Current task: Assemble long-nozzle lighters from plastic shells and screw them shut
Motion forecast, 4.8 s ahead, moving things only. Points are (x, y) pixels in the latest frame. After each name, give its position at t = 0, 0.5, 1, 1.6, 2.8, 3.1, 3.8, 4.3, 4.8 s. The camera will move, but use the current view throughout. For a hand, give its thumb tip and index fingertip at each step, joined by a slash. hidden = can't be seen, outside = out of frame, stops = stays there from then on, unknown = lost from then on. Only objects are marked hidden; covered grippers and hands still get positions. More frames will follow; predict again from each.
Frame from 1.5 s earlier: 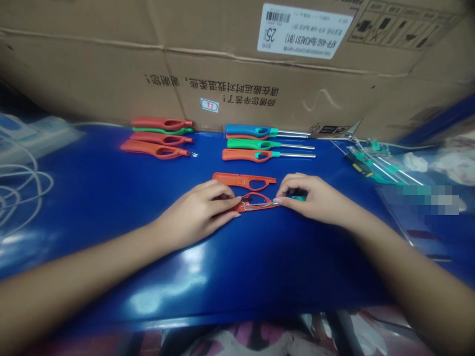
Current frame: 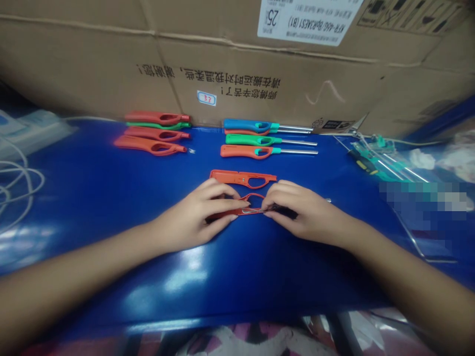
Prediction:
teal plastic trigger piece: hidden hidden hidden hidden (314, 175) (283, 183) (255, 204) (252, 206) (252, 207)
metal nozzle tube with teal collar and wire: (286, 206) (286, 208) (298, 209) (298, 209) (298, 209) (298, 209) hidden hidden hidden
left hand: (233, 214)/(250, 208) (233, 216)/(250, 207) (232, 215)/(249, 213) (231, 216)/(247, 213) (231, 214)/(247, 198) (232, 214)/(243, 203) (235, 217)/(245, 204) stops
right hand: (268, 213)/(264, 215) (270, 216)/(264, 222) (302, 165)/(297, 168) (384, 156)/(386, 152) (314, 179)/(320, 178) (293, 187)/(293, 189) (268, 208)/(272, 212) (263, 209)/(265, 212) (263, 211)/(265, 216)

